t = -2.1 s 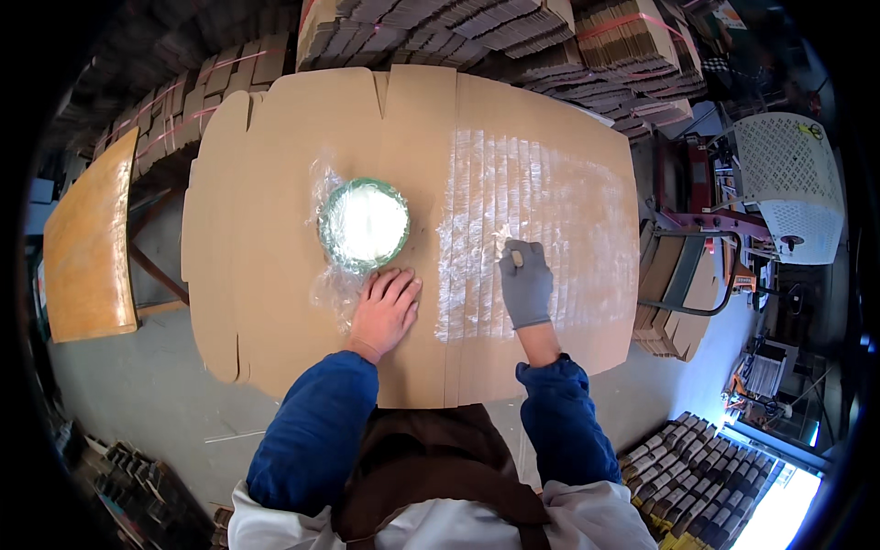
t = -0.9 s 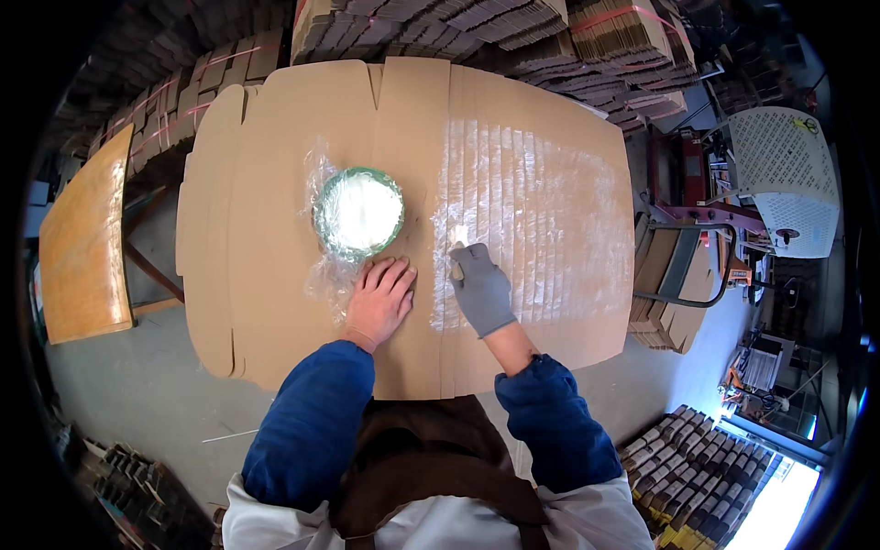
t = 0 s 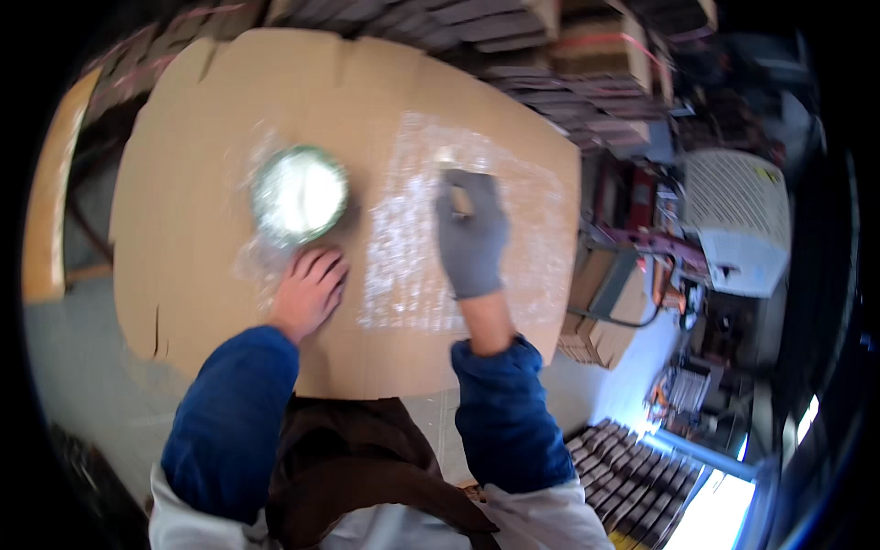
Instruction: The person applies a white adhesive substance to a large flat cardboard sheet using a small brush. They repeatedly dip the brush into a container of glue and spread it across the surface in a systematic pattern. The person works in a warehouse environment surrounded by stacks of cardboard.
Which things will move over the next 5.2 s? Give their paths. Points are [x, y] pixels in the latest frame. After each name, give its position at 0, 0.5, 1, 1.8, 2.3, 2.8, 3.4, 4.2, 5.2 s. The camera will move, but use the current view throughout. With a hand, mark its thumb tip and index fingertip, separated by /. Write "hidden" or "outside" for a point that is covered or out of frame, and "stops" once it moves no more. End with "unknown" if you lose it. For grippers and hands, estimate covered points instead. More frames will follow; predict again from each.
small wooden-handled glue brush: [455, 190] [538, 308] [420, 281] [434, 302] [414, 330] [433, 339] [430, 341] [469, 294] [486, 180]
left hand: [339, 286]/[345, 264] outside [358, 292]/[370, 271] [355, 287]/[367, 266] unknown
right hand: [452, 195]/[454, 180] [535, 305]/[538, 297] [422, 297]/[424, 281] [423, 310]/[425, 295] [417, 356]/[404, 341] [437, 354]/[428, 339] [433, 359]/[423, 346] [465, 316]/[465, 293] [483, 193]/[483, 180]

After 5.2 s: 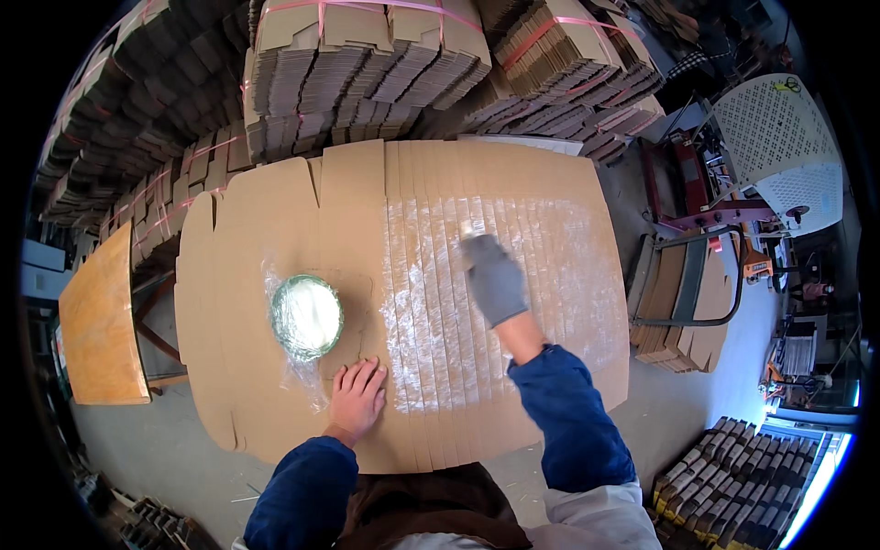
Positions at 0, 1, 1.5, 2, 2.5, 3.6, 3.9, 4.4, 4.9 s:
small wooden-handled glue brush: [470, 245] [510, 211] [510, 254] [522, 219] [449, 237] [385, 259] [461, 220] [449, 218] [434, 203]
right hand: [472, 259]/[467, 246] [505, 218]/[504, 212] [504, 261]/[502, 255] [517, 226]/[517, 220] [443, 235]/[444, 227] [388, 236]/[389, 246] [469, 206]/[469, 209] [442, 219]/[450, 217] [430, 194]/[442, 194]

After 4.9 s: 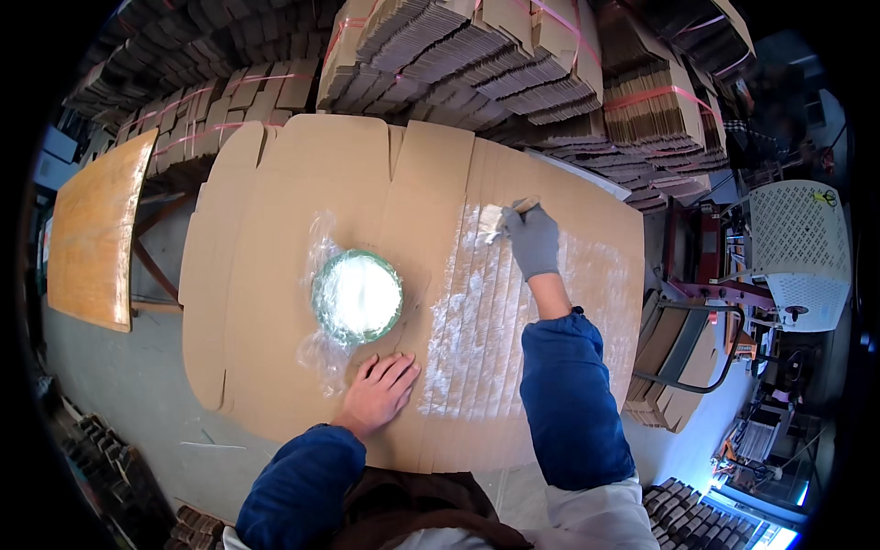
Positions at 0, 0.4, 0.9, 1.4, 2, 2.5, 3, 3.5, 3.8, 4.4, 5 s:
small wooden-handled glue brush: [506, 217] [514, 216] [515, 226] [513, 214] [523, 227] [488, 207] [485, 204] [485, 221] [485, 236] [472, 283] [470, 282]
left hand: [406, 390]/[417, 368] [405, 391]/[416, 369] [406, 389]/[416, 367] [407, 390]/[416, 366] [384, 227]/[413, 203] [385, 239]/[417, 213] unknown
right hand: [506, 208]/[515, 211] [508, 210]/[517, 214] [499, 226]/[511, 224] [505, 210]/[514, 206] [523, 222]/[522, 223] [487, 200]/[491, 205] [485, 192]/[491, 200] [477, 220]/[486, 222] [481, 236]/[488, 235] [462, 289]/[473, 281] [470, 313]/[463, 290]

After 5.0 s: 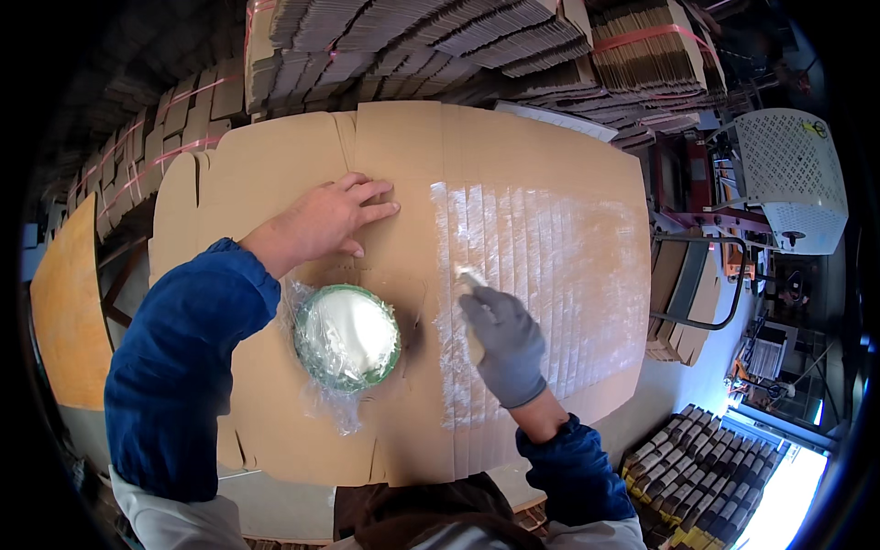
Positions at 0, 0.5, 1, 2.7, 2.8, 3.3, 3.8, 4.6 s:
small wooden-handled glue brush: [472, 286] [490, 244] [512, 211] [488, 175] [487, 179] [487, 185] [486, 186] [523, 196]
left hand: [352, 253]/[391, 206] [346, 254]/[385, 210] [348, 258]/[386, 213] [454, 162]/[459, 154] [457, 163]/[460, 154] [463, 171]/[467, 160] [462, 171]/[465, 159] [366, 236]/[397, 196]
right hand: [479, 320]/[466, 298] [492, 265]/[483, 246] [512, 231]/[501, 211] [518, 189]/[502, 180] [517, 187]/[492, 179] [514, 187]/[486, 179] [514, 190]/[489, 181] [519, 190]/[518, 193]

